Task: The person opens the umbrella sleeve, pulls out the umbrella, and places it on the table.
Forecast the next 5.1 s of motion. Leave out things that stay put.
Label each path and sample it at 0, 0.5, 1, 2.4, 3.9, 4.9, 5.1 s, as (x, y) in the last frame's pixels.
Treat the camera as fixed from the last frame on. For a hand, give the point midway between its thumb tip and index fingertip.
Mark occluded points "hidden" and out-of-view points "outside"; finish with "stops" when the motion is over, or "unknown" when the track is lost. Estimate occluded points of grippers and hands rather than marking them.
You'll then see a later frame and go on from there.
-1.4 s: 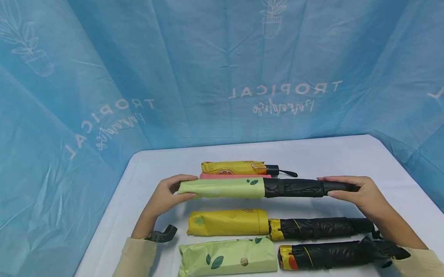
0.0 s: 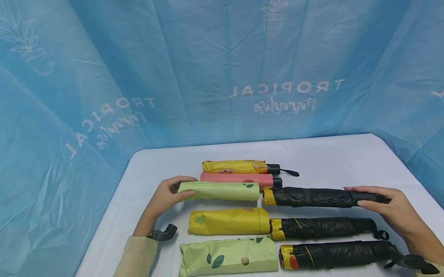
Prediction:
light green umbrella sleeve: (219, 192) (223, 197) (228, 201) stops
black umbrella with yellow tip: (325, 198) (323, 203) (324, 205) (311, 208) stops
left hand: (190, 186) (195, 190) (201, 196) (189, 184) (204, 178) (208, 184) (208, 184)
right hand: (347, 193) (347, 197) (344, 199) (354, 185) (267, 175) (263, 185) (263, 186)

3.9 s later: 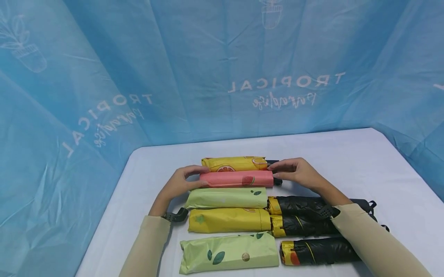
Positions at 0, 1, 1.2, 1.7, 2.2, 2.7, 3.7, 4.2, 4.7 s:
black umbrella with pink tip: (277, 181) (278, 180) (278, 181) (278, 180) (279, 174) (281, 168) stops
right hand: (267, 171) (263, 182) (263, 182) (263, 180) (265, 173) (269, 167) (270, 168) (272, 167) (278, 166)

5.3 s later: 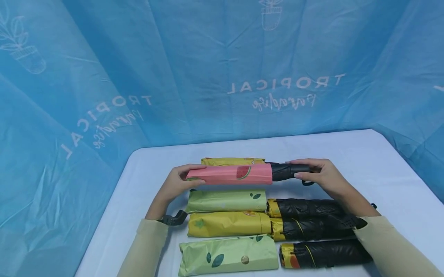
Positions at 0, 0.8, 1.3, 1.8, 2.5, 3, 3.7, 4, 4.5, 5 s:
pink watermelon-print umbrella sleeve: (230, 174) (225, 173) (223, 172) (220, 172) (217, 175) (221, 180) (225, 182) stops
black umbrella with pink tip: (282, 172) (285, 171) (298, 171) (310, 174) (322, 182) (321, 186) (319, 186) (318, 185) (299, 190) (299, 190)
left hand: (200, 173) (195, 172) (193, 171) (191, 171) (190, 172) (194, 177) (198, 181) (199, 182) (193, 177) (188, 159)
right hand: (287, 168) (304, 167) (321, 168) (332, 170) (345, 177) (343, 181) (339, 184) (338, 183) (341, 177) (328, 148)

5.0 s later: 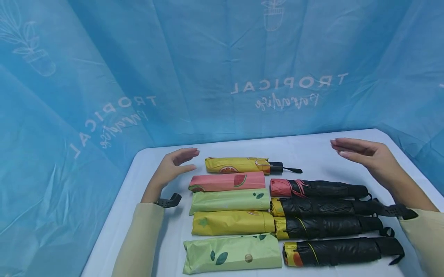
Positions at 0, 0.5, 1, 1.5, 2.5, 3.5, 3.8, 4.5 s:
yellow orange-print umbrella sleeve: (237, 165) (237, 165) (237, 165) (237, 165) (234, 164) (226, 156) stops
black umbrella with pink tip: (276, 167) (276, 167) (276, 167) (277, 165) (276, 164) (274, 156) stops
left hand: (192, 158) (203, 157) (211, 163) (215, 164) (214, 165) (207, 156) stops
right hand: (331, 147) (266, 151) (264, 165) (262, 167) (263, 165) (263, 155) stops

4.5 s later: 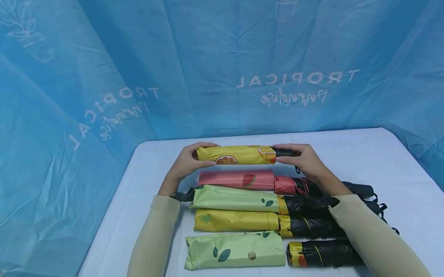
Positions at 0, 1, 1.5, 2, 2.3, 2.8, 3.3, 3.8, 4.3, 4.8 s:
yellow orange-print umbrella sleeve: (236, 155) (230, 154) (229, 154) (229, 155) (230, 155) (229, 155) (226, 155) (224, 154) (221, 155) (225, 158)
black umbrella with pink tip: (282, 153) (277, 153) (277, 153) (278, 154) (280, 154) (281, 154) (286, 154) (295, 155) (304, 158) (319, 162)
left hand: (211, 154) (205, 154) (203, 153) (203, 153) (202, 153) (200, 153) (195, 152) (194, 152) (192, 151) (195, 154)
right hand: (270, 152) (280, 150) (284, 150) (291, 151) (292, 151) (296, 151) (304, 152) (315, 153) (328, 156) (341, 162)

